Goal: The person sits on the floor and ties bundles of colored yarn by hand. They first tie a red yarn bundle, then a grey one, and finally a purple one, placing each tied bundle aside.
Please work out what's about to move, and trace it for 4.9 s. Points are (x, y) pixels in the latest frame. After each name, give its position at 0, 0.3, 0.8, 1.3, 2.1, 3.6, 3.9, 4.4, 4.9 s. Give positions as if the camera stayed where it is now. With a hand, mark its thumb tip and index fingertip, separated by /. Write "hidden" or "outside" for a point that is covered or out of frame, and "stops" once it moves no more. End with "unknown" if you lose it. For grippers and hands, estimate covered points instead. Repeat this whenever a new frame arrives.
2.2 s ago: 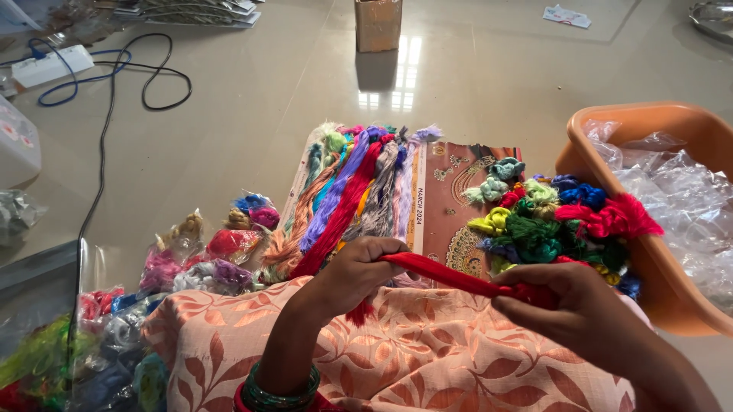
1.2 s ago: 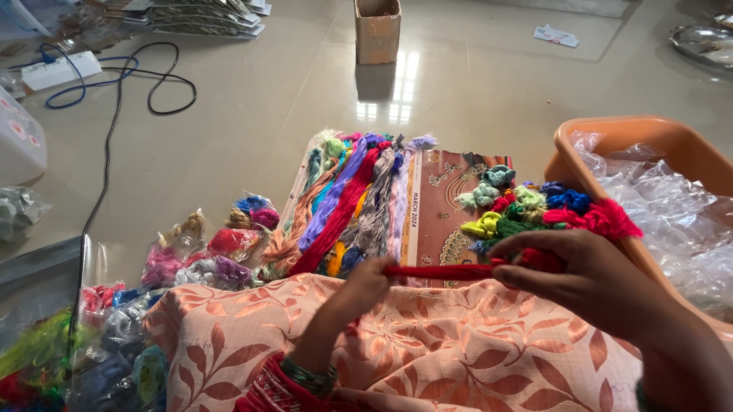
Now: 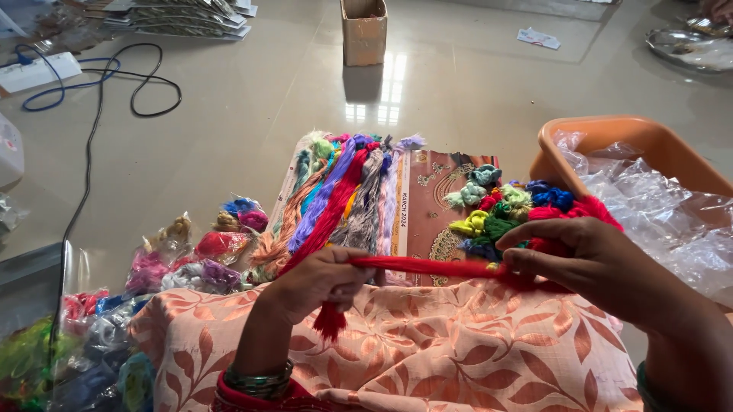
red yarn bundle: (447, 268) (439, 265) (441, 254) (443, 259) (465, 252) (411, 266) (381, 293) (376, 227) (361, 239)
left hand: (368, 274)/(381, 284) (359, 251)/(372, 265) (350, 239)/(357, 253) (352, 237)/(361, 252) (470, 262)/(470, 219) (342, 258)/(344, 279) (352, 242)/(367, 253) (367, 222)/(386, 244) (357, 210)/(370, 236)
right hand: (521, 251)/(505, 250) (503, 292)/(495, 267) (530, 261)/(507, 247) (506, 295)/(488, 264) (458, 273)/(445, 244) (489, 291)/(484, 271) (433, 316)/(422, 294) (398, 218)/(406, 210) (386, 234)/(370, 230)

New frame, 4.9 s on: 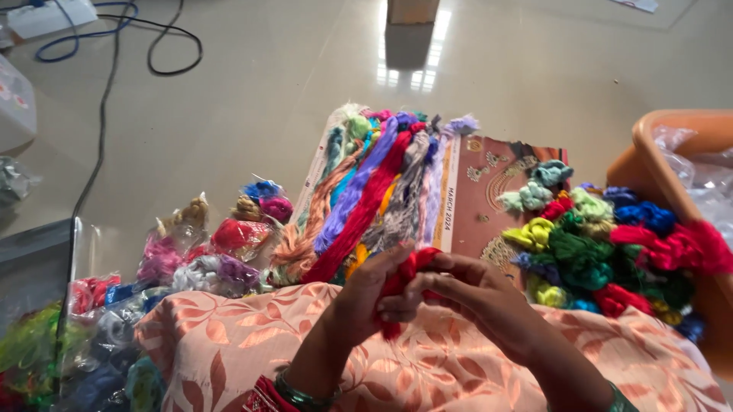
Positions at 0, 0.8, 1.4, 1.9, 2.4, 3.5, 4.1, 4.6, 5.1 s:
red yarn bundle: (407, 278) (426, 278) (432, 285) (425, 296) (413, 271) (435, 265) (431, 262) (458, 252) (432, 299)
left hand: (404, 239)/(420, 278) (426, 284)/(421, 275) (420, 269)/(421, 273) (421, 268)/(430, 283) (407, 255)/(423, 255) (419, 284)/(436, 264) (423, 284)/(419, 257) (399, 271)/(404, 299) (414, 280)/(423, 302)
right hand: (440, 275)/(416, 261) (453, 272)/(445, 277) (447, 270)/(437, 269) (443, 274)/(433, 267) (425, 292)/(423, 268) (476, 248)/(463, 249) (481, 253)/(472, 254) (538, 226)/(528, 224) (435, 322)/(421, 301)

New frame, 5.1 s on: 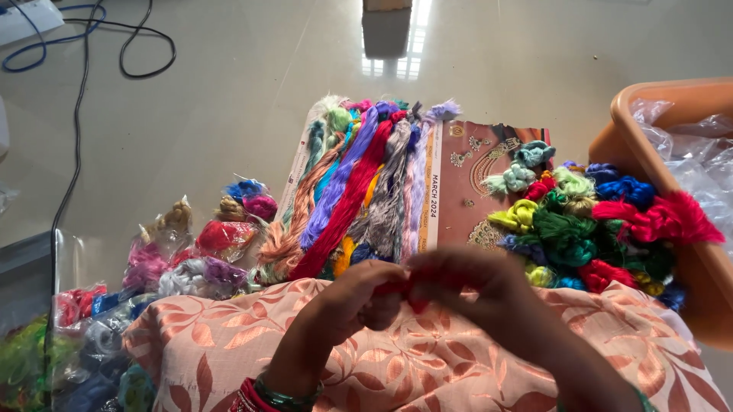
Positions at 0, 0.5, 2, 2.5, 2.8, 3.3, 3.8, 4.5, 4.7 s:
red yarn bundle: (418, 286) (413, 281) (424, 270) (417, 273) (420, 268) (434, 244) (572, 208) (574, 218) (574, 218)
left hand: (400, 269)/(410, 290) (404, 272)/(411, 277) (411, 264)/(418, 264) (411, 264)/(420, 272) (403, 253)/(410, 278) (404, 256)/(412, 263) (421, 271)/(429, 279) (430, 275)/(431, 277) (425, 273)/(425, 272)
right hand: (421, 308)/(406, 289) (427, 256)/(407, 259) (438, 261)/(425, 255) (433, 268)/(425, 238) (435, 270)/(422, 243) (473, 240)/(464, 222) (606, 195)/(590, 177) (485, 201)/(480, 189) (418, 170)/(414, 160)

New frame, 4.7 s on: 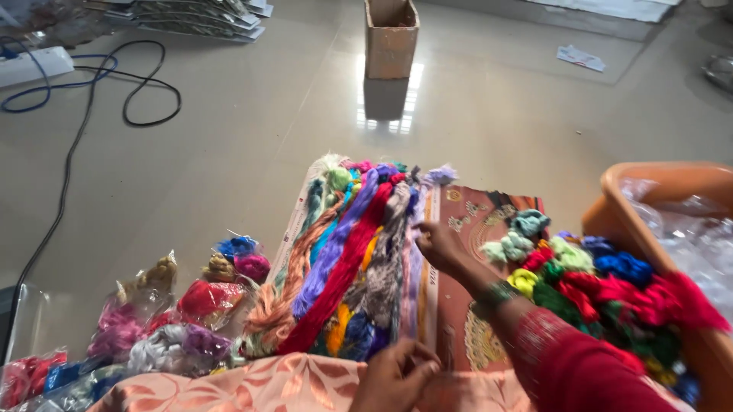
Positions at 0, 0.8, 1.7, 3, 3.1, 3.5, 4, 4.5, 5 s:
grey yarn bundle: (385, 259) (409, 244) (471, 284) outside outside outside (486, 341) outside (504, 408)
right hand: (420, 237)/(415, 226) (498, 233)/(496, 227) (564, 242)/(547, 227) (598, 301)/(579, 272) (598, 295)/(569, 263) (612, 401)/(555, 373) (557, 296)/(533, 271) (561, 372)/(543, 329) (622, 383)/(605, 344)

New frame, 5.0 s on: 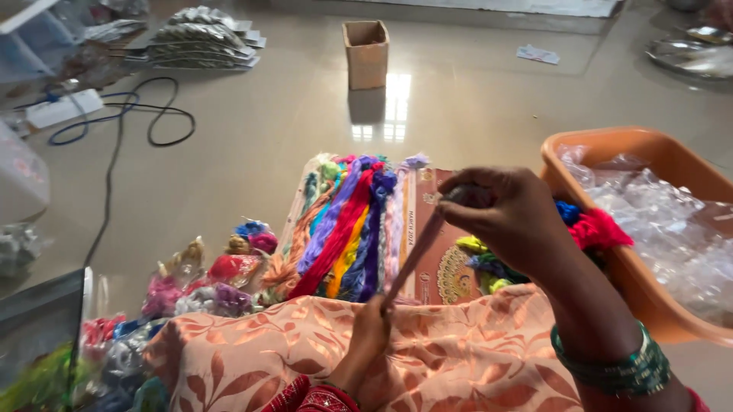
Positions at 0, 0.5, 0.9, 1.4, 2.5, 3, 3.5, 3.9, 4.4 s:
grey yarn bundle: (413, 260) (435, 254) (439, 252) (441, 260) (427, 284) (435, 273) (440, 290) (438, 274) (443, 251)
left hand: (380, 303)/(386, 302) (463, 229)/(464, 206) (437, 248)/(440, 240) (432, 262)/(427, 246) (416, 315)/(400, 258) (401, 311)/(402, 315) (462, 240)/(467, 210) (403, 324)/(401, 311) (440, 254)/(450, 231)
right hand: (443, 205)/(442, 194) (439, 224)/(438, 209) (441, 268)/(427, 238) (441, 277)/(434, 255) (451, 233)/(453, 223) (477, 226)/(479, 211) (452, 242)/(451, 225) (476, 233)/(475, 216) (456, 256)/(443, 230)

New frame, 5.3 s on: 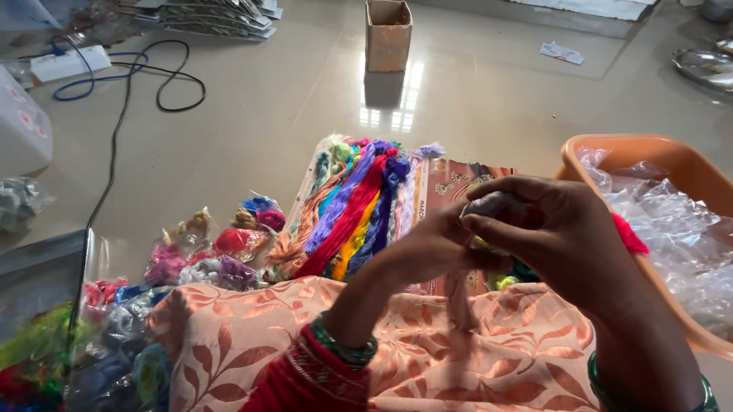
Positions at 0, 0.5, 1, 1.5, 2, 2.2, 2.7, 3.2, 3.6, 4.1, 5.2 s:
grey yarn bundle: (462, 269) (440, 251) (412, 250) (413, 236) (407, 228) (408, 227) (405, 226) (411, 230) (417, 231) (419, 234) (419, 227)
left hand: (494, 269)/(495, 205) (405, 271)/(412, 290) (382, 217)/(397, 224) (406, 211)/(428, 243) (407, 222)/(414, 230) (405, 222)/(417, 228) (403, 229)/(413, 232) (413, 236)/(413, 229) (414, 235)/(414, 228) (415, 240)/(419, 236) (414, 234)/(415, 217)
right hand: (482, 224)/(473, 203) (520, 221)/(511, 204) (454, 329)/(454, 308) (454, 223)/(450, 219) (439, 234)/(423, 235) (420, 240)/(408, 238) (418, 240)/(406, 235) (419, 242)/(413, 240) (429, 229)/(419, 236) (431, 233)/(425, 238) (443, 225)/(441, 232)

